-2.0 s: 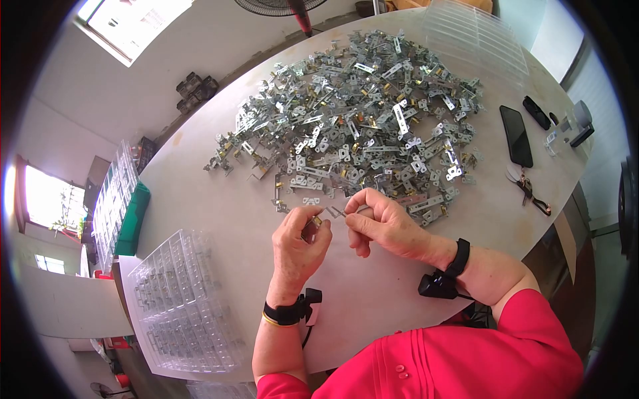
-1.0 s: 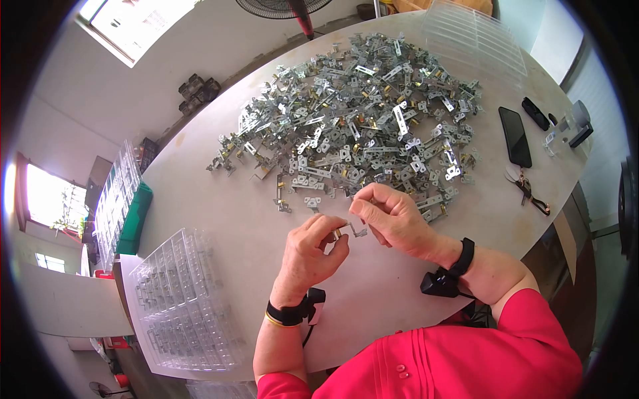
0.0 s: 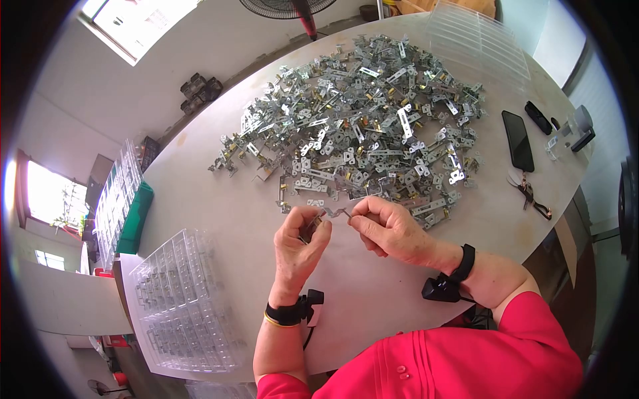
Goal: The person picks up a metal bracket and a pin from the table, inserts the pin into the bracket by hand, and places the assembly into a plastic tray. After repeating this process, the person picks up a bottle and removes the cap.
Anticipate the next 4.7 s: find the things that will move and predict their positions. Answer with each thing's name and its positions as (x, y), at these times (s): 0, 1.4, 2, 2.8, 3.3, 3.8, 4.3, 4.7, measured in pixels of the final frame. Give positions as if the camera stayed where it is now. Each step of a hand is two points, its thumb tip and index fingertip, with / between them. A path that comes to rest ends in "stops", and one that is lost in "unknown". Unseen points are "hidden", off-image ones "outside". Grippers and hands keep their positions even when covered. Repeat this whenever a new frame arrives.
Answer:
thin metal pin: (347, 213) (345, 221) (359, 199) (350, 212) (344, 221) stops
silver hinged metal bracket: (319, 219) (330, 224) (328, 211) (321, 231) (326, 233) (329, 221) (335, 226) (332, 234)
left hand: (327, 223)/(322, 217) (337, 228)/(334, 222) (324, 237)/(324, 199) (302, 214)/(317, 220) (323, 216)/(330, 232) (325, 216)/(325, 230) (332, 221)/(329, 234) (341, 228)/(333, 236)
right hand: (354, 220)/(352, 223) (356, 230)/(356, 224) (365, 204)/(359, 204) (356, 221)/(355, 224) (355, 228)/(353, 228) (354, 224)/(354, 219) (356, 221)/(351, 215) (352, 228)/(348, 226)

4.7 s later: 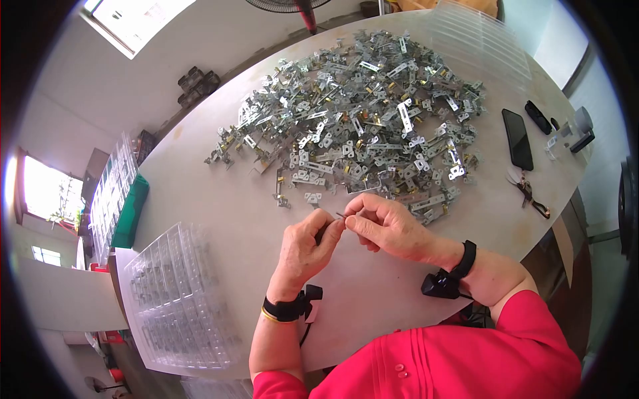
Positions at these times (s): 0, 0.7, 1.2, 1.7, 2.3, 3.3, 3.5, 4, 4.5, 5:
thin metal pin: (340, 215) (349, 201) (343, 210) (340, 211) (348, 202) (355, 187) (347, 205) (344, 213) (345, 216) (360, 183)
silver hinged metal bracket: (329, 227) (316, 229) (319, 229) (338, 224) (343, 222) (341, 201) (336, 203) (341, 205) (346, 206) (346, 206)
left hand: (339, 222)/(331, 230) (314, 209)/(322, 226) (318, 211)/(322, 225) (340, 225)/(329, 233) (354, 235)/(334, 237) (340, 219)/(336, 217) (338, 213)/(330, 211) (340, 216)/(331, 211) (343, 218)/(335, 212) (339, 218)/(346, 220)
right hand: (351, 221)/(346, 220) (359, 207)/(358, 205) (353, 216)/(353, 215) (357, 209)/(347, 212) (356, 207)/(351, 205) (367, 193)/(363, 188) (357, 210)/(357, 208) (356, 215)/(358, 213) (356, 215)/(359, 218) (367, 192)/(362, 190)

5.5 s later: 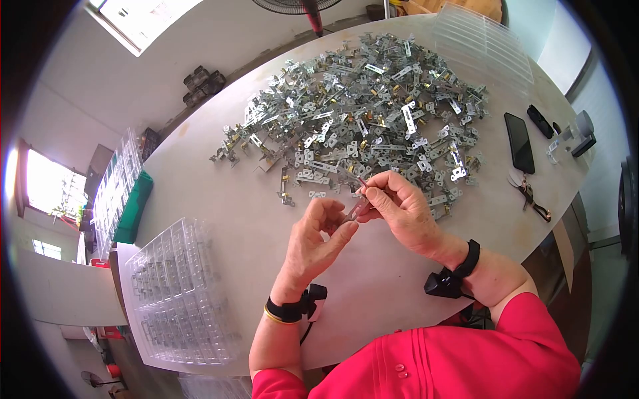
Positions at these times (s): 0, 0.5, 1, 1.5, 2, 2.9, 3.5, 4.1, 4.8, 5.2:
thin metal pin: (361, 183) (363, 180) (343, 223) (337, 243) (337, 243) (338, 242) (336, 236) (343, 215) (344, 213) (349, 204)
silver hinged metal bracket: (354, 207) (343, 199) (241, 168) (154, 233) (156, 279) (183, 320) hidden hidden hidden hidden
silver hinged metal bracket: (316, 196) (316, 196) (316, 196) (316, 196) (316, 196) (316, 196) (316, 196) (316, 196) (325, 215) (333, 217)
left hand: (353, 222)/(347, 214) (341, 214)/(333, 208) (243, 181)/(243, 183) (154, 245)/(154, 252) (154, 289)/(156, 297) (185, 330)/(183, 332) (212, 287)/(201, 288) (321, 204)/(298, 200) (325, 212)/(320, 214) (332, 213)/(331, 217)
right hand: (371, 191)/(365, 192) (373, 185)/(367, 182) (353, 223)/(350, 225) (346, 245)/(347, 249) unknown

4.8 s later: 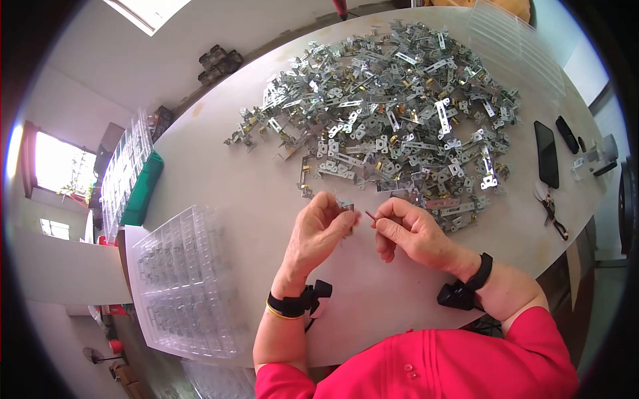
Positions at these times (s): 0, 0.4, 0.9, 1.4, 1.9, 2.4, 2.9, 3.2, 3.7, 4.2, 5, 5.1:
thin metal pin: (370, 215) (376, 207) (374, 212) (382, 200) (376, 204) (376, 204) (377, 208) stops
silver hinged metal bracket: (346, 211) (356, 215) (362, 217) (370, 206) (349, 214) (355, 214) (364, 221) (375, 230) (353, 210) (349, 212) (366, 226) (367, 227)
left hand: (349, 212)/(343, 212) (357, 214)/(355, 217) (370, 223)/(354, 216) (371, 221)/(371, 214) (364, 216)/(357, 207) (362, 218)/(357, 205) (369, 226)/(367, 215) (372, 233)/(373, 222) (358, 217)/(357, 216) (355, 217)/(352, 211) (364, 231)/(365, 220) (365, 233)/(367, 223)
right hand: (380, 222)/(377, 226) (386, 216)/(381, 219) (385, 219)/(379, 215) (390, 212)/(385, 206) (388, 214)/(382, 214) (388, 212)/(385, 200) (386, 214)/(384, 215) (387, 215)/(389, 221) (389, 214)/(388, 218) (386, 219)/(383, 218) (388, 209)/(380, 219) (387, 210)/(382, 222)

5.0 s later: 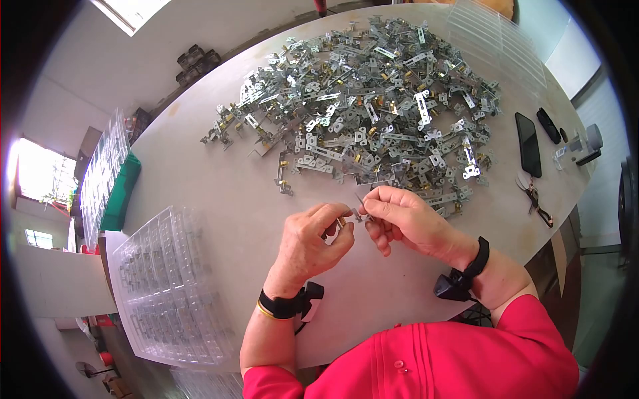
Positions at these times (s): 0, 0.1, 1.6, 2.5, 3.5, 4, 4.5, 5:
thin metal pin: (359, 200) (362, 198) (379, 176) (354, 207) stops
silver hinged metal bracket: (347, 219) (348, 221) (341, 191) (323, 218) (336, 207) stops
left hand: (345, 224)/(346, 214) (347, 227)/(348, 216) (309, 214)/(317, 175) (310, 195)/(328, 207) (333, 202)/(332, 216) (332, 203)/(329, 213) stops
right hand: (369, 200)/(361, 211) (369, 202)/(364, 215) (386, 183)/(376, 185) (363, 216)/(359, 219) (363, 216)/(362, 220) unknown

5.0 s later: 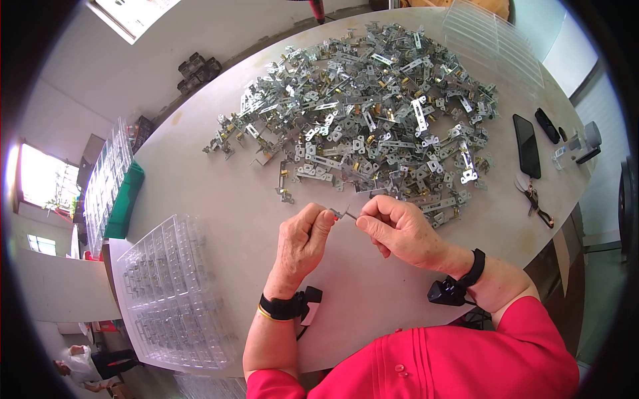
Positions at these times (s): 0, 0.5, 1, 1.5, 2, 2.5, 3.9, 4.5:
thin metal pin: (351, 215) (351, 216) (349, 218) (370, 193) (354, 213) (352, 210) (365, 197) (373, 185)
silver hinged metal bracket: (336, 214) (341, 217) (346, 223) (344, 220) (328, 224) (347, 220) (351, 225) (355, 206)
left hand: (332, 210)/(327, 221) (337, 213)/(331, 225) (347, 223)/(338, 230) (342, 219)/(341, 231) (323, 207)/(332, 227) (342, 220)/(338, 229) (336, 212)/(349, 224) (343, 218)/(352, 227)
right hand: (361, 222)/(362, 227) (361, 221)/(361, 224) (360, 223)/(357, 220) (373, 207)/(373, 209) (363, 219)/(365, 225) (366, 214)/(360, 216) (374, 201)/(368, 203) (381, 194)/(375, 189)

